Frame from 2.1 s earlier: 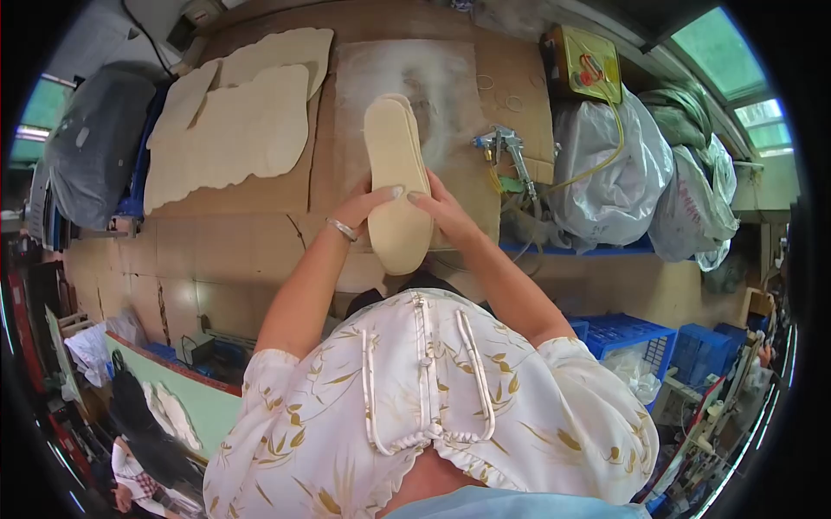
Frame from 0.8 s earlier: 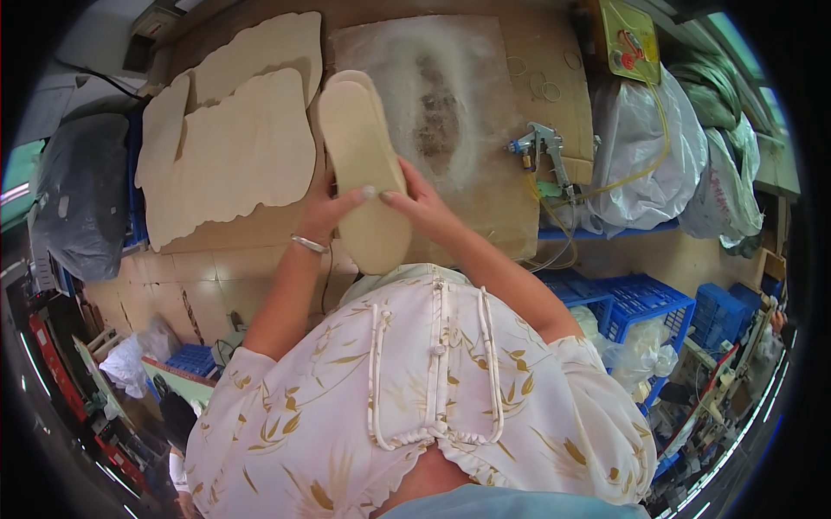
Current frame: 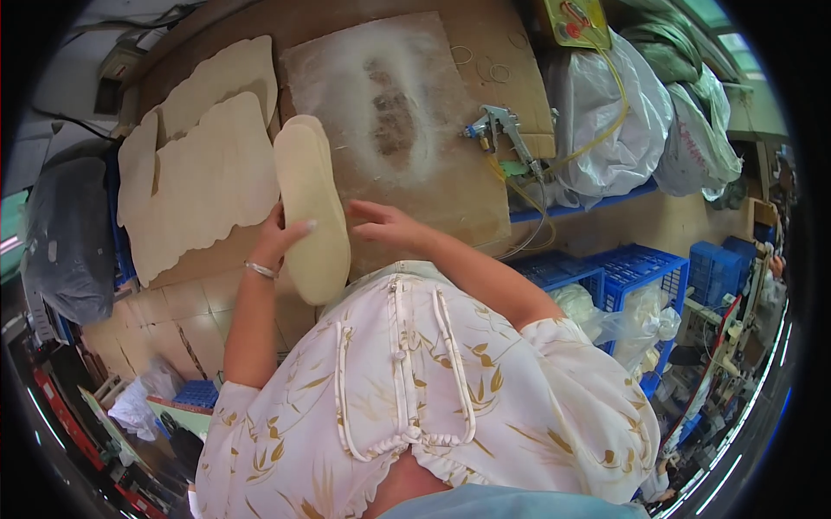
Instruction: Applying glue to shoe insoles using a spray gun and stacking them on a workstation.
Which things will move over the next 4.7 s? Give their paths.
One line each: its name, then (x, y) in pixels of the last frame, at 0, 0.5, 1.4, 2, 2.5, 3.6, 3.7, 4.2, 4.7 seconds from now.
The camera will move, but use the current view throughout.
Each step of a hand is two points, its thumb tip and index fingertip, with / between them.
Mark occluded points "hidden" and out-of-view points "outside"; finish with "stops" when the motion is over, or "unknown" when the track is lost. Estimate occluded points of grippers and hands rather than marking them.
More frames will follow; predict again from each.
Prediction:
stack of beige insoles: (312, 210) (272, 224) (310, 183) (301, 179) (303, 178) (300, 156) stops
metal spray gun: (504, 127) (504, 127) (504, 127) (523, 99) (521, 102) (554, 169) (554, 169) (541, 87) (478, 55)
beige insole: hidden hidden hidden (352, 162) (339, 173) (425, 58) (424, 58) (412, 64) (412, 65)
glue-stained cardboard mat: (400, 136) (396, 128) (417, 99) stops
left hand: (313, 225)/(297, 199) (269, 246)/(267, 222) (324, 194)/(288, 177) (352, 192)/(340, 180) (341, 191)/(331, 168) (424, 99)/(423, 101) (426, 97)/(425, 100) (409, 107)/(409, 110) (409, 108)/(411, 113)
right hand: (358, 226)/(348, 212) (442, 221)/(429, 224) (471, 197)/(466, 225) (530, 143)/(538, 134) (520, 145)/(537, 136) (549, 193)/(543, 180) (548, 191)/(541, 182) (532, 109)/(521, 114) (470, 65)/(480, 80)

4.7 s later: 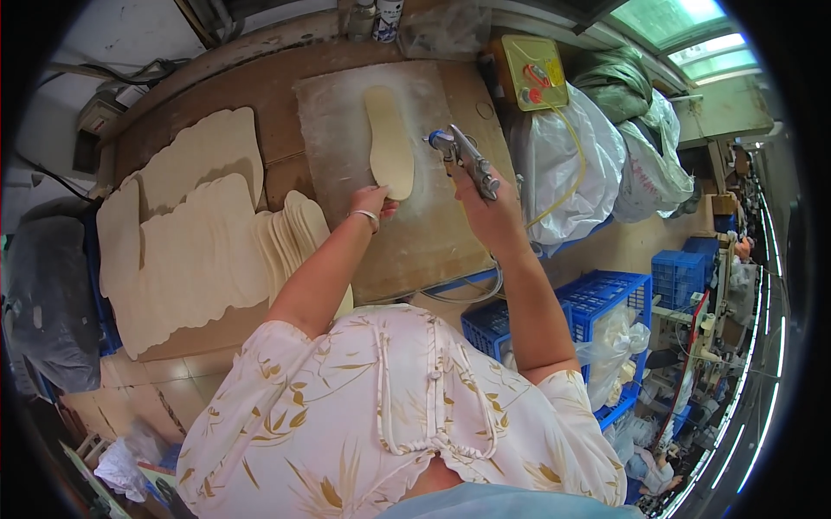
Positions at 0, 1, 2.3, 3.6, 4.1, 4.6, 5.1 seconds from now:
metal spray gun: (466, 158) (465, 173) (468, 171) (472, 198) (477, 214) (480, 208) (470, 171)
right hand: (460, 169)/(466, 179) (460, 187)/(468, 196) (460, 188)/(463, 194) (467, 213)/(475, 221) (470, 230)/(477, 233) (472, 226)/(480, 230) (462, 189)/(472, 194)

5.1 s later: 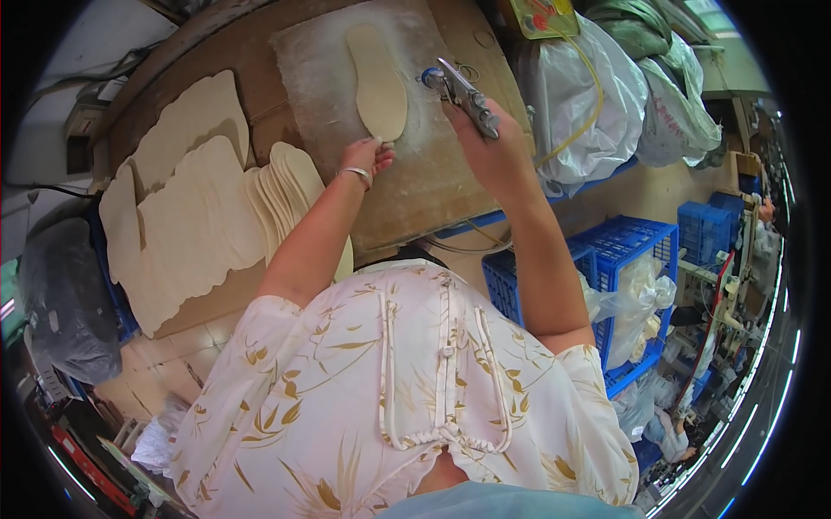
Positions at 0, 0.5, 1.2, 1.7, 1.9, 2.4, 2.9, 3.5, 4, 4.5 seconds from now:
metal spray gun: (461, 95) (478, 165) (488, 188) (495, 199) (491, 201) (498, 201) (515, 153) (453, 156) (428, 178) (422, 150)
beige insole: (378, 83) (379, 83) (376, 83) (376, 82) (376, 83) (375, 82) (365, 82) (142, 89) (137, 204) hidden
left hand: (378, 139)/(382, 141) (376, 139)/(381, 141) (375, 139)/(379, 141) (375, 139)/(376, 140) (375, 139)/(374, 139) (374, 139)/(373, 140) (368, 134)/(368, 133) (125, 134)/(123, 124) (142, 246)/(143, 243) (298, 237)/(284, 221)
right hand: (450, 114)/(465, 120) (472, 185)/(482, 185) (482, 212)/(491, 206) (490, 224)/(496, 220) (488, 225)/(496, 224) (495, 223)/(502, 223) (508, 182)/(510, 174) (455, 172)/(452, 174) (425, 192)/(427, 196) (423, 167)/(424, 176)

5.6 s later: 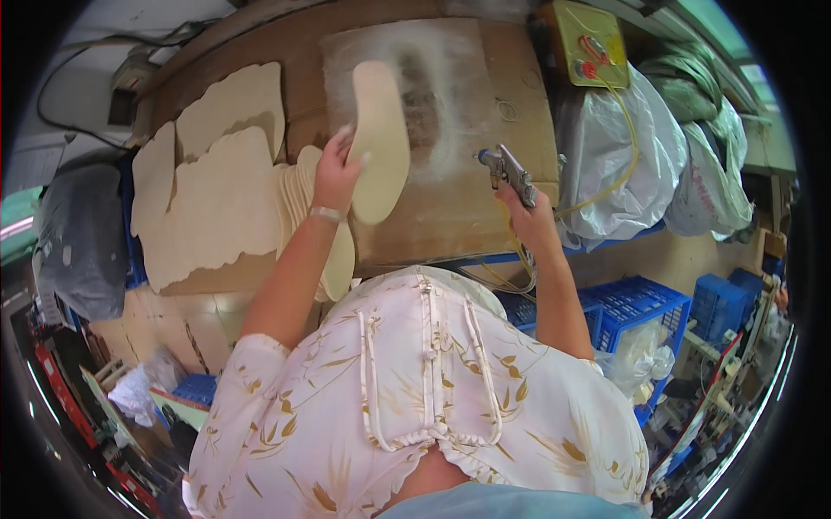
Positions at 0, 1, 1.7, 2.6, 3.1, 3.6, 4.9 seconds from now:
metal spray gun: (509, 171) (470, 119) (490, 133) (483, 143) (481, 152) (498, 145) (487, 197)
beige insole: (378, 140) (413, 106) stops
left hand: (365, 157)/(351, 129) (401, 157)/(403, 161) stops
right hand: (503, 187)/(500, 194) (459, 137)/(474, 142) (478, 150)/(490, 157) (474, 162)/(486, 168) (473, 171)/(486, 178) (490, 164)/(500, 173) (481, 221)/(492, 215)

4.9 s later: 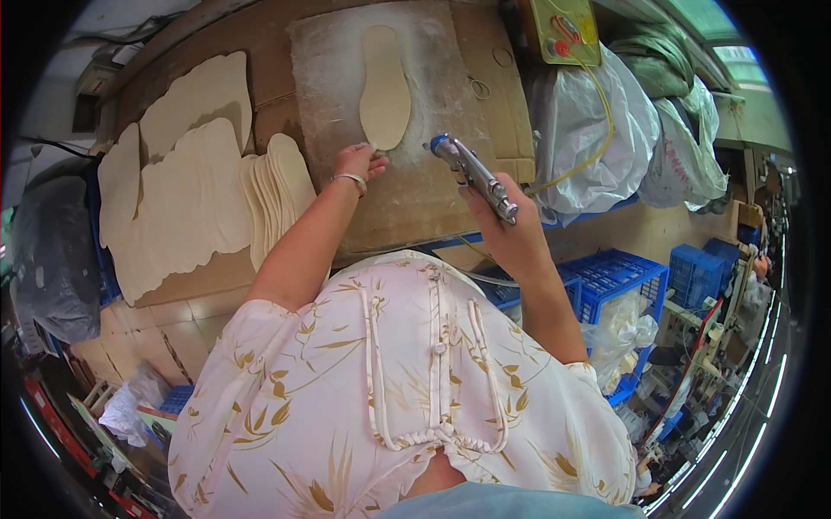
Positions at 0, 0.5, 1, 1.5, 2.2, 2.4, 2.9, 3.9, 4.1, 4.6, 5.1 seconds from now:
metal spray gun: (474, 173) (488, 186) (490, 196) (482, 210) (481, 215) (499, 212) (529, 180) (451, 172) (444, 170) (449, 162) (457, 162)
beige insole: (384, 88) (384, 88) (384, 88) (384, 89) (383, 89) (384, 89) (376, 88) (122, 154) (141, 165) hidden hidden
left hand: (373, 144)/(373, 146) (373, 145)/(373, 147) (372, 146)/(372, 147) (371, 147)/(372, 148) (368, 152)/(370, 148) (369, 152)/(370, 148) (372, 141)/(371, 141) (111, 170)/(111, 169) (139, 208)/(141, 208) (235, 207)/(227, 202) (318, 233)/(311, 211)
right hand: (470, 197)/(479, 191) (483, 210)/(493, 204) (484, 222)/(493, 213) (481, 233)/(492, 225) (482, 237)/(490, 230) (493, 237)/(502, 231) (522, 207)/(522, 197) (453, 188)/(453, 192) (445, 189)/(446, 193) (448, 181)/(448, 183) (459, 180)/(458, 183)

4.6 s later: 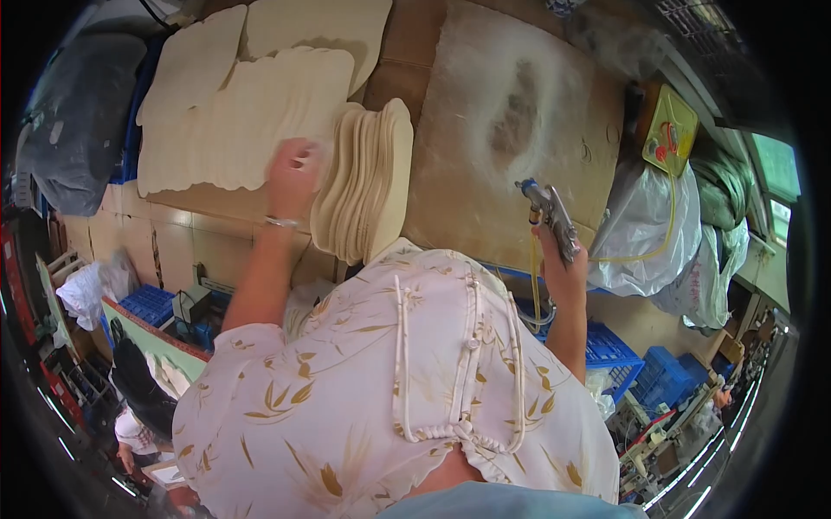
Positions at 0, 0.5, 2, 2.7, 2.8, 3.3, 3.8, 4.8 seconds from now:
metal spray gun: (551, 214) (554, 216) (604, 187) (595, 201) (601, 202) (598, 204) (595, 213) (586, 225)
beige insole: (393, 179) (397, 170) (498, 109) stops
left hand: (320, 151)/(310, 142) (391, 214)/(396, 190) (472, 151)/(468, 150) stops
right hand: (545, 231)/(540, 230) (550, 233)/(544, 233) (591, 201)/(590, 204) (589, 214)/(589, 219) (588, 218)/(588, 221) (585, 220)/(586, 220) (586, 227)/(588, 227) (579, 241)/(584, 239)

